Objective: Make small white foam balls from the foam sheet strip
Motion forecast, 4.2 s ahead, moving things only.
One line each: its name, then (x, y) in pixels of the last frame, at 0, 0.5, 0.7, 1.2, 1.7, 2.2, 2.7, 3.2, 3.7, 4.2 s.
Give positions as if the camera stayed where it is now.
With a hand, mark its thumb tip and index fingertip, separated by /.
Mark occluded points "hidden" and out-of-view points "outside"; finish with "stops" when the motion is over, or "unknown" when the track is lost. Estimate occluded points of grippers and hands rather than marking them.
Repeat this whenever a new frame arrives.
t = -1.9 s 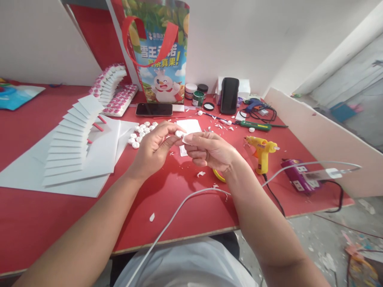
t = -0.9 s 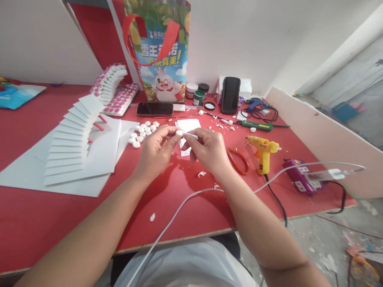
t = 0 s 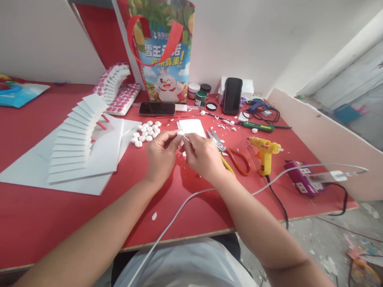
small white foam ball with tissue wrap: (181, 134) (185, 138) (187, 141) (187, 139) (184, 138) (183, 134) (183, 134) (183, 135) (186, 140) (186, 142)
left hand: (183, 135)/(184, 135) (187, 137)/(187, 138) (190, 141)/(191, 139) (191, 139)/(189, 138) (190, 138)/(189, 138) (184, 135)/(186, 130) (187, 137)/(187, 133) (187, 138)/(190, 131) (192, 143)/(189, 139) (192, 144)/(191, 142)
right hand: (185, 142)/(183, 148) (189, 140)/(187, 148) (190, 141)/(189, 151) (188, 138)/(192, 139) (192, 140)/(188, 141) (191, 142)/(191, 132) (192, 137)/(189, 143) (186, 137)/(191, 140) (192, 125)/(197, 137) (185, 142)/(194, 141)

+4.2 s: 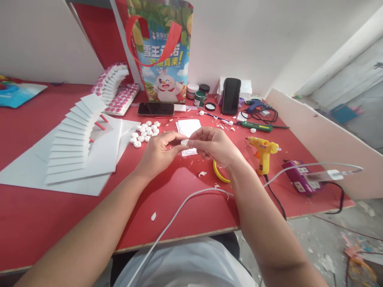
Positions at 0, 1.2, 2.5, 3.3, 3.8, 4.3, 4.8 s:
small white foam ball with tissue wrap: (185, 143) (188, 145) (188, 146) (189, 150) (186, 147) (180, 141) (178, 137)
yellow hot glue gun: (264, 149) (264, 149) (264, 149) (269, 148) (266, 128) (263, 97) (217, 131)
left hand: (191, 144)/(190, 142) (190, 145)/(189, 142) (193, 148)/(187, 145) (192, 148)/(187, 146) (189, 146)/(184, 144) (184, 140)/(179, 139) (180, 136)/(177, 137)
right hand: (184, 142)/(193, 141) (190, 139)/(195, 143) (270, 161)/(277, 175) (260, 160)/(267, 170) unknown

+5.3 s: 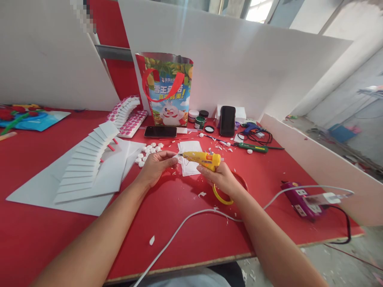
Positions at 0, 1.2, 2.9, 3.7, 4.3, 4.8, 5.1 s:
small white foam ball with tissue wrap: (177, 158) (177, 157) (179, 160) (182, 163) (184, 166) stops
yellow hot glue gun: (205, 159) (204, 161) (208, 159) (260, 159) stops
left hand: (180, 158)/(177, 157) (179, 157)/(176, 156) (182, 161)/(178, 159) (184, 164)/(180, 161) (185, 165)/(181, 164) (185, 164)/(182, 163) (186, 166)/(184, 164)
right hand: (196, 167)/(200, 172) (197, 168)/(205, 175) (200, 165)/(202, 170) (247, 161)/(257, 170) (227, 171)/(219, 159) (192, 168)/(182, 160) (193, 169)/(183, 161)

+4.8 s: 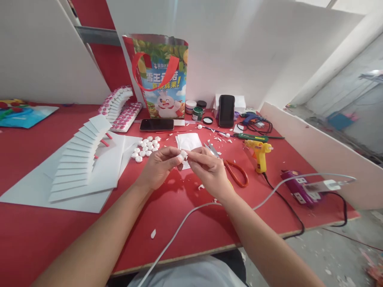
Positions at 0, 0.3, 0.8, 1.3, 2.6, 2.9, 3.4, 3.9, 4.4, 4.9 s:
left hand: (184, 157)/(181, 156) (184, 158)/(183, 157) (187, 160)/(187, 159) (189, 160)/(188, 160) (192, 159)/(185, 160) (191, 161)/(182, 160) (191, 163)/(181, 164) (189, 161)/(180, 162) (189, 162)/(180, 163) (188, 155)/(182, 156)
right hand: (191, 161)/(180, 153) (192, 162)/(182, 154) (192, 162)/(184, 157) (191, 159)/(186, 161) (193, 162)/(183, 160) (193, 162)/(183, 161) (192, 170)/(182, 164) (193, 164)/(182, 164) (194, 165)/(184, 163) (198, 161)/(187, 155)

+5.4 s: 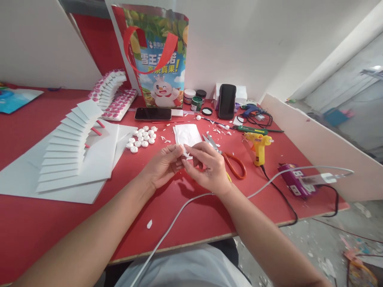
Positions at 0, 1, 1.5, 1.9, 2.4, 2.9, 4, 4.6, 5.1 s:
small white foam ball with tissue wrap: (184, 151) (185, 156) (185, 154) (190, 150) (193, 152) (191, 151) (196, 147) (215, 134) (193, 149)
left hand: (187, 147)/(184, 155) (187, 148)/(186, 157) (187, 150)/(187, 154) (188, 147)/(189, 150) (192, 155)/(193, 153) (189, 154)/(191, 150) (182, 146)/(185, 147) (180, 143)/(179, 151) (192, 156)/(196, 139)
right hand: (185, 161)/(181, 149) (187, 161)/(182, 155) (192, 158)/(180, 150) (198, 143)/(199, 147) (198, 145)/(201, 150) (197, 142)/(192, 147) (197, 147)/(192, 144) (216, 134)/(216, 131) (195, 145)/(196, 149)

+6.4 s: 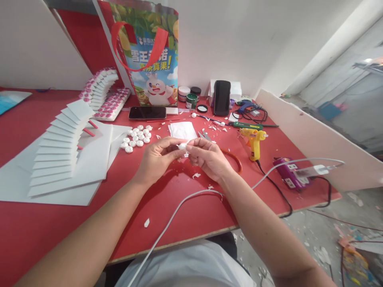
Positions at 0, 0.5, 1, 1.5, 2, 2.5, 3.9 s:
left hand: (189, 150)/(187, 143) (182, 145)/(184, 141) (183, 147)/(187, 142) (184, 149)/(186, 145) (183, 151)/(186, 146) (183, 149)/(185, 144) (178, 145)/(177, 138)
right hand: (187, 146)/(191, 147) (183, 148)/(187, 149) (187, 149)/(188, 151) (187, 148)/(189, 151) (187, 149)/(188, 150) (186, 150)/(187, 152) (241, 143)/(246, 148)

